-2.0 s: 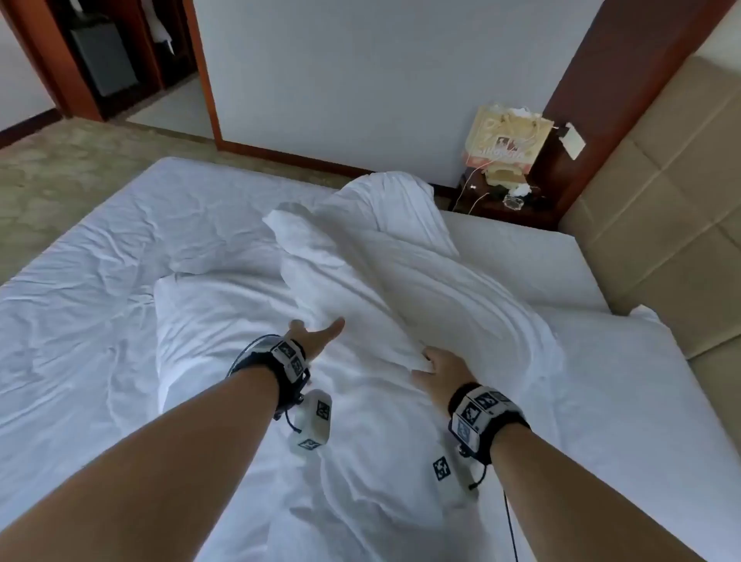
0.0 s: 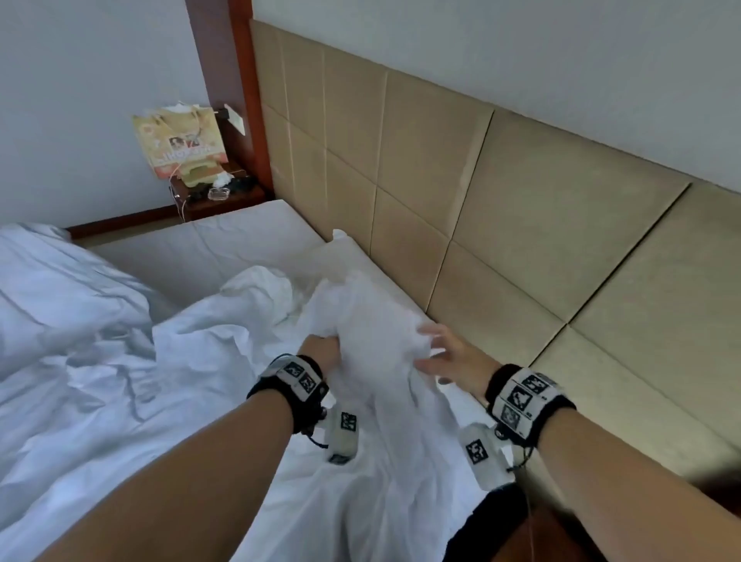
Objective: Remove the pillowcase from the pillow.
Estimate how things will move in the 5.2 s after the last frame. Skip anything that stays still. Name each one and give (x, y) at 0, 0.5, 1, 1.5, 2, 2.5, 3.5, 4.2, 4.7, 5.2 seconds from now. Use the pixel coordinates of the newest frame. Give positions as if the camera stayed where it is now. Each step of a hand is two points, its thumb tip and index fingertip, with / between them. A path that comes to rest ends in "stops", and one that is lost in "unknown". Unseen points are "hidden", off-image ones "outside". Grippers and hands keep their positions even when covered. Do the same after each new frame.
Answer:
white duvet: (220, 382) (247, 397) (243, 403) (214, 404) (214, 416) (199, 447) (199, 447) (98, 453) (55, 475) (58, 453)
left hand: (330, 342)/(327, 345) (413, 382)/(407, 362) (339, 416)/(303, 390) (300, 420)/(281, 414) (270, 445)/(258, 447) outside/(234, 560) outside outside outside outside
right hand: (411, 368)/(408, 342) (522, 374)/(522, 371) (537, 421)/(555, 397) (371, 426)/(350, 385) (391, 285)/(389, 281) (307, 488)/(300, 461) (133, 556)/(160, 529) outside outside outside

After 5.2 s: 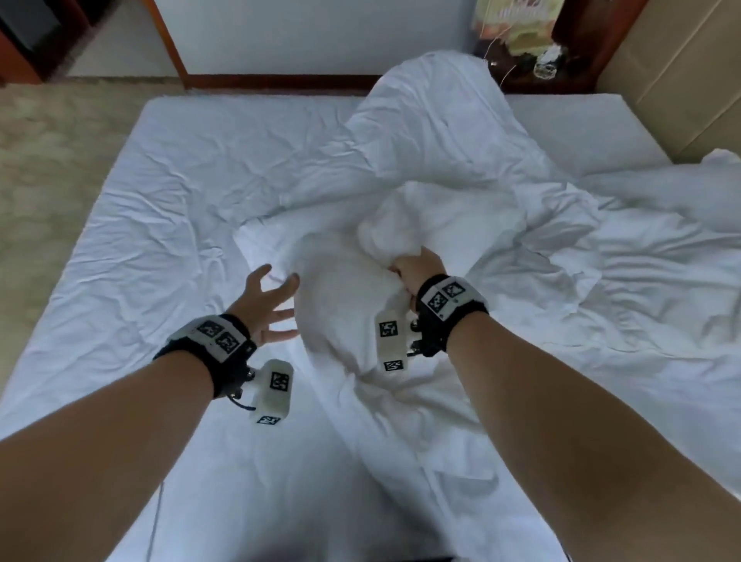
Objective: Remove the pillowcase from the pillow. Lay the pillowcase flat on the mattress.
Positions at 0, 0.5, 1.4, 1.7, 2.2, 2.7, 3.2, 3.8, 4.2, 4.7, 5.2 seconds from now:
white duvet: (498, 261) (430, 299) (270, 383) (274, 397) (396, 330) (396, 330) (416, 338) (395, 331) (378, 357) (330, 352) (327, 373)
left hand: (303, 272)/(279, 264) (105, 363)/(131, 362) outside outside outside outside outside/(360, 533) (303, 537)/(299, 530) (132, 488)/(115, 426) outside outside
right hand: (388, 268)/(386, 264) (90, 383)/(79, 370) outside outside outside outside outside outside (215, 495)/(252, 483) (119, 389)/(144, 382) (64, 385)/(110, 369)

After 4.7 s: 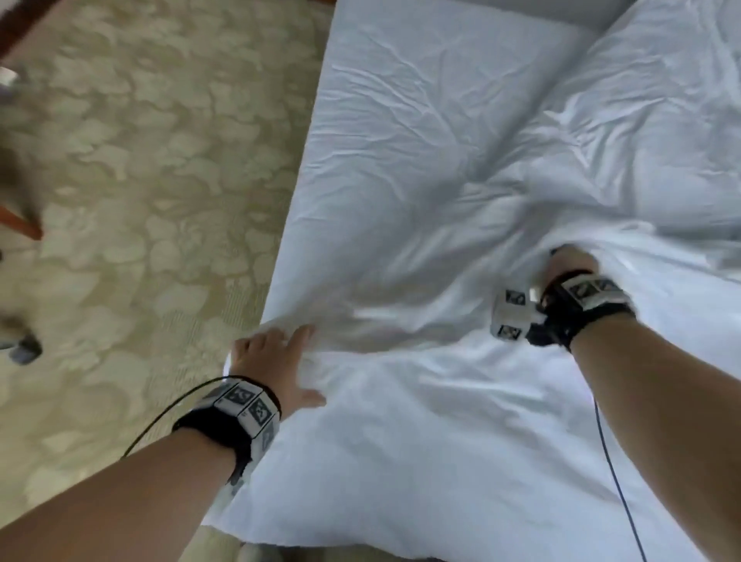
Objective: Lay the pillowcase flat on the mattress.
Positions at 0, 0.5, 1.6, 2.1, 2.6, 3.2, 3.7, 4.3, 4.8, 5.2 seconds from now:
white duvet: (602, 278) (575, 290) (524, 173) (541, 167) (553, 175) (514, 50) (458, 32) (478, 90) (469, 19) outside
left hand: (331, 392)/(310, 331) (273, 328)/(244, 326) (237, 138)/(224, 133) (397, 98)/(424, 71) (404, 71)/(410, 82) (383, 3)/(385, 5) (367, 2)/outside unknown
right hand: (528, 251)/(534, 253) (390, 249)/(424, 244) (346, 148)/(361, 148) (350, 154)/(362, 159) (397, 107)/(384, 130) outside/(473, 2) (343, 4)/(355, 6) (314, 47)/(316, 59) (411, 7)/(402, 39) outside

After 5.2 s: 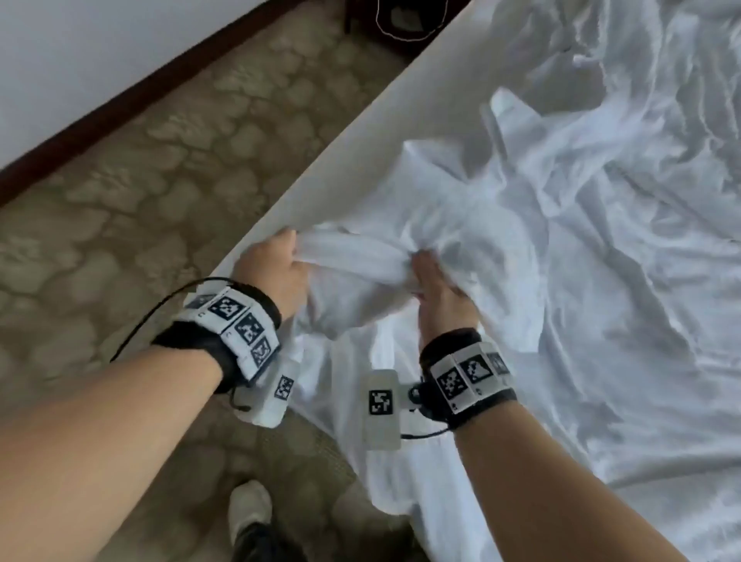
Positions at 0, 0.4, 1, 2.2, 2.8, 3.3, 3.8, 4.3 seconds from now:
white duvet: (591, 255) (439, 207) (531, 207) (386, 124) (474, 137) (557, 105) (602, 159) (616, 114)
left hand: (299, 260)/(298, 264) (36, 276)/(32, 283) (174, 380)/(165, 390) (169, 264)/(134, 261) (249, 157)/(247, 156) (392, 140)/(403, 146) (511, 64)/(534, 50) outside
right hand: (422, 255)/(421, 257) (59, 264)/(80, 251) (309, 444)/(306, 438) (257, 260)/(351, 267) (272, 258)/(356, 272) (363, 220)/(371, 247) (432, 137)/(487, 163) (437, 140)/(491, 163)

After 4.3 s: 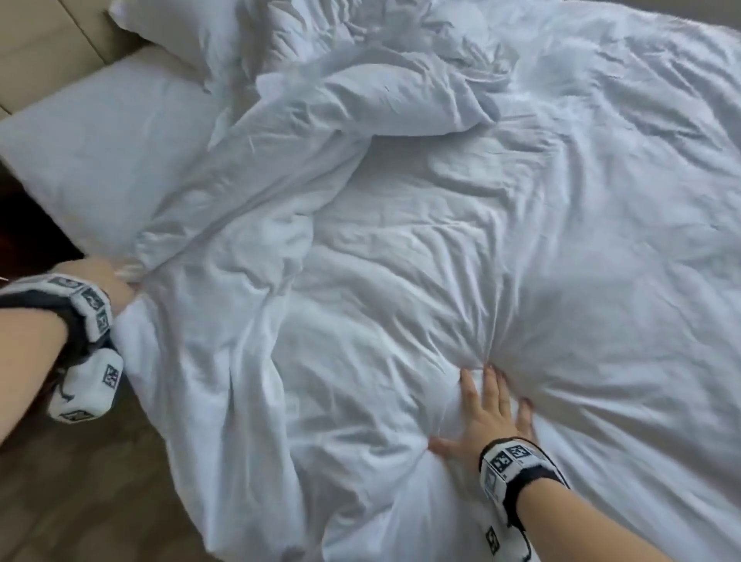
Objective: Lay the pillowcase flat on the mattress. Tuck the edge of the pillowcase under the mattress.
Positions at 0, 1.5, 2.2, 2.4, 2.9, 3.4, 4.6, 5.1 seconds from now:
white duvet: (498, 232) (309, 96) (157, 16) (126, 10) outside (124, 34) (186, 62) (207, 17)
left hand: (123, 295)/(95, 298) (175, 163)/(187, 159) outside/(0, 104) (13, 62)/outside (82, 79)/(112, 64) outside outside (68, 46)/(65, 35)
right hand: (431, 439)/(469, 365) (202, 156)/(209, 160) (89, 42)/(110, 50) (3, 29)/(14, 14) (96, 61)/(112, 63) outside (95, 77)/(111, 72) (156, 124)/(180, 110)

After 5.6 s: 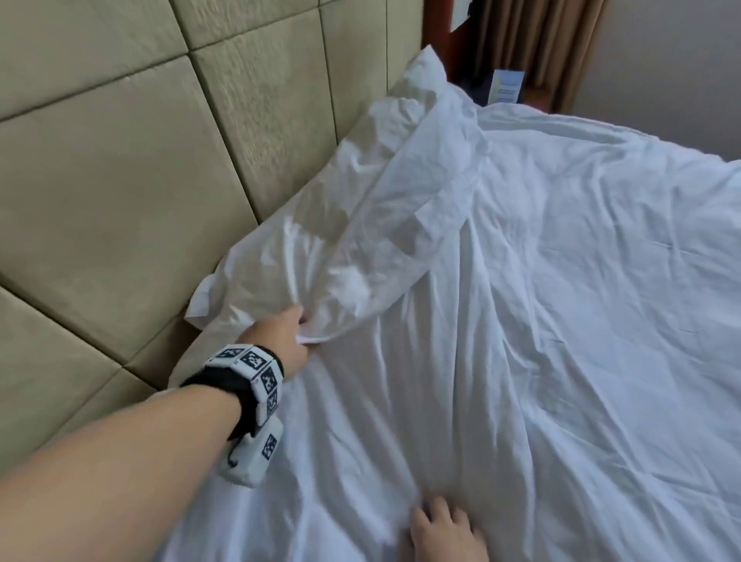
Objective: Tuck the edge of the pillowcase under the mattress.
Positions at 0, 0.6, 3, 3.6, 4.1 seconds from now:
white duvet: (521, 324) (527, 282) (592, 336) (639, 443) (519, 508)
left hand: (307, 340)/(299, 320) (372, 234)/(331, 223) (280, 360)/(237, 306) outside outside
right hand: (389, 554)/(364, 535) (492, 393)/(504, 375) (487, 504)/(507, 419) outside outside

